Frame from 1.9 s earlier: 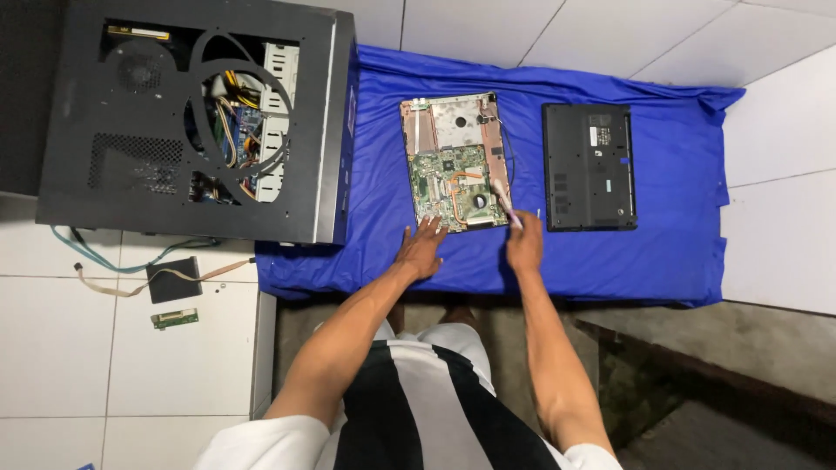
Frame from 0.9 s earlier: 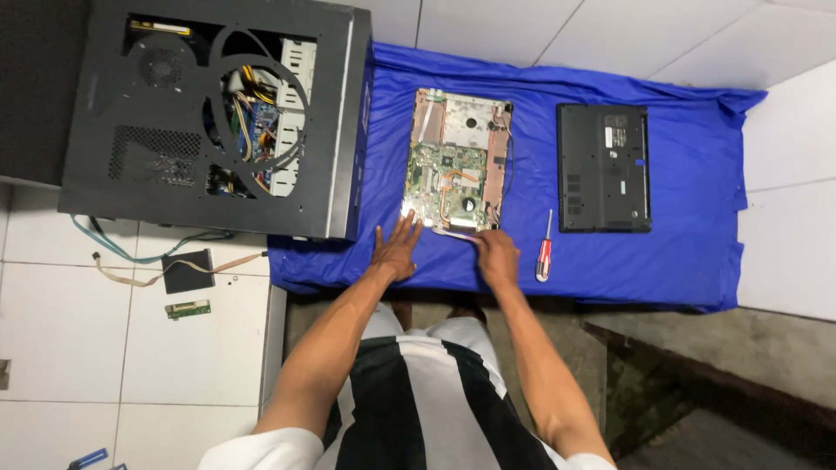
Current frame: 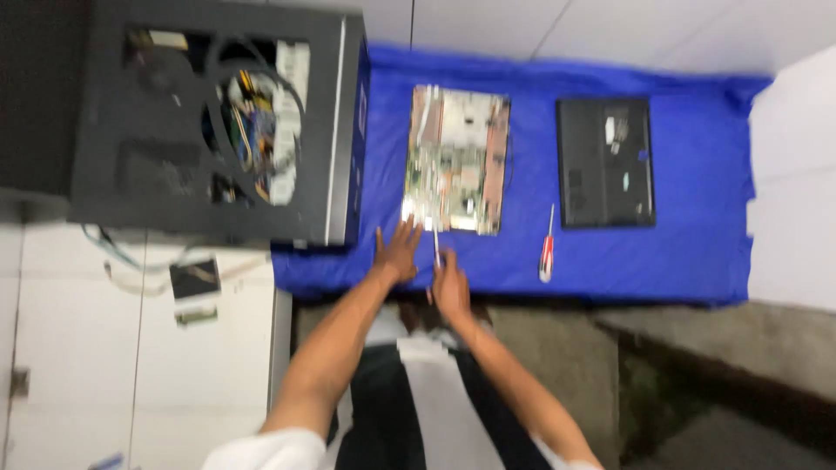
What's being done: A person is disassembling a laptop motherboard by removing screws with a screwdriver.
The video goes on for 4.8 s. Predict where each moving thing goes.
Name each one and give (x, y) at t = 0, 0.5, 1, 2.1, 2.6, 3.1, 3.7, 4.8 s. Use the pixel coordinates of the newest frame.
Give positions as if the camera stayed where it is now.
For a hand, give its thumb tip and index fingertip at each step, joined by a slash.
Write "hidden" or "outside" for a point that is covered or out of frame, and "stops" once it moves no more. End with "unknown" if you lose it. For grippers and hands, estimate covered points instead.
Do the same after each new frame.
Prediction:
pink and white toothbrush: (436, 248) (445, 244) (425, 246) (418, 242) (422, 234) (453, 183) (446, 180) (488, 187)
right hand: (436, 267)/(436, 254) (455, 261)/(452, 251) (425, 274)/(426, 258) (424, 257)/(420, 247) (422, 249)/(423, 242) (477, 196)/(464, 188) (464, 180)/(448, 179) (502, 191)/(493, 184)

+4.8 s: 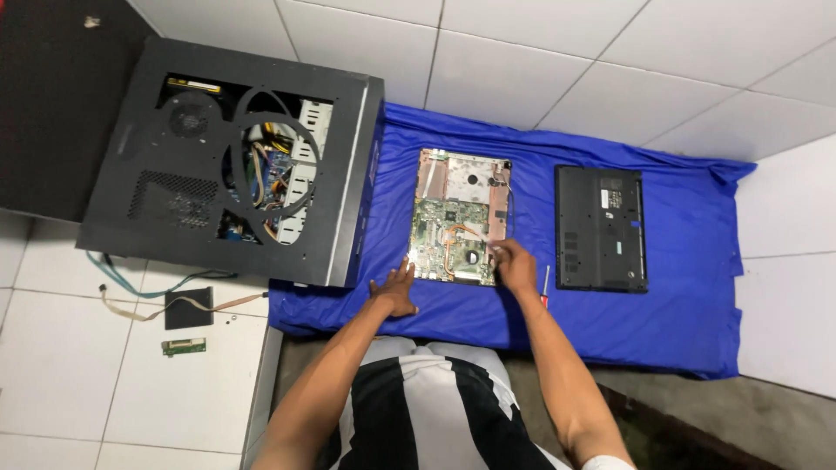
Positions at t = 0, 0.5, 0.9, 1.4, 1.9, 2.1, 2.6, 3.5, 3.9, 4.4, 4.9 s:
pink and white toothbrush: (486, 243) (492, 253) (496, 252) (500, 293) (502, 301) (488, 308) (482, 299) (476, 293) (488, 290) (498, 280) (499, 275)
right hand: (500, 248)/(491, 240) (498, 270)/(496, 256) (501, 266)/(499, 259) (507, 317)/(504, 304) (507, 324)/(506, 312) (490, 331)/(489, 321) (482, 317)/(483, 309) (495, 303)/(490, 297) (507, 298)/(503, 293) (512, 299)/(508, 291) (507, 299)/(507, 283)

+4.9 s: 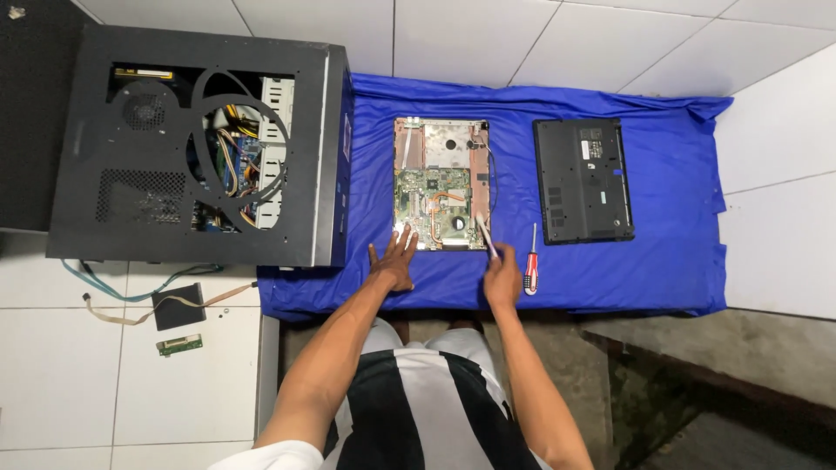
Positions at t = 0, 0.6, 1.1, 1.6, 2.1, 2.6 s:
pink and white toothbrush: (487, 239) (478, 220) (475, 222) (460, 197) (474, 205) (487, 251)
left hand: (412, 287)/(415, 236) (415, 287)/(416, 236) (416, 287)/(415, 236) (416, 287)/(415, 235) (415, 284)/(415, 234) (417, 235)/(394, 232)
right hand: (497, 261)/(496, 246) (469, 240)/(467, 231) (476, 235)/(472, 223) (480, 211)/(468, 201) (486, 217)/(479, 207) (463, 263)/(461, 267)

